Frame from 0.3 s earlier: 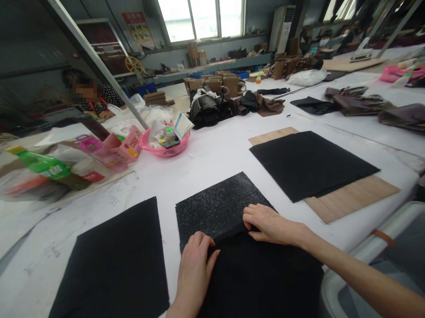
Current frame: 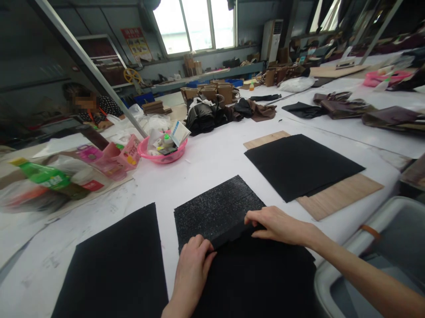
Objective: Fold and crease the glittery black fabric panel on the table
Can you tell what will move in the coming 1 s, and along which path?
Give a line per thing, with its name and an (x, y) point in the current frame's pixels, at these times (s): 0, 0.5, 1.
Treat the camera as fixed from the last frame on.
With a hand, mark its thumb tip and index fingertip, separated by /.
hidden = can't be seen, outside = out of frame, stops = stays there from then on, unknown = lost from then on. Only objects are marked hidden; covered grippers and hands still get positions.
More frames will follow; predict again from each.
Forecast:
black fabric panel: (256, 276) (248, 304) outside
left hand: (210, 252)/(213, 256) (195, 292)/(190, 304) outside
right hand: (256, 235)/(251, 228) (288, 251)/(292, 258) (319, 308)/(323, 312)

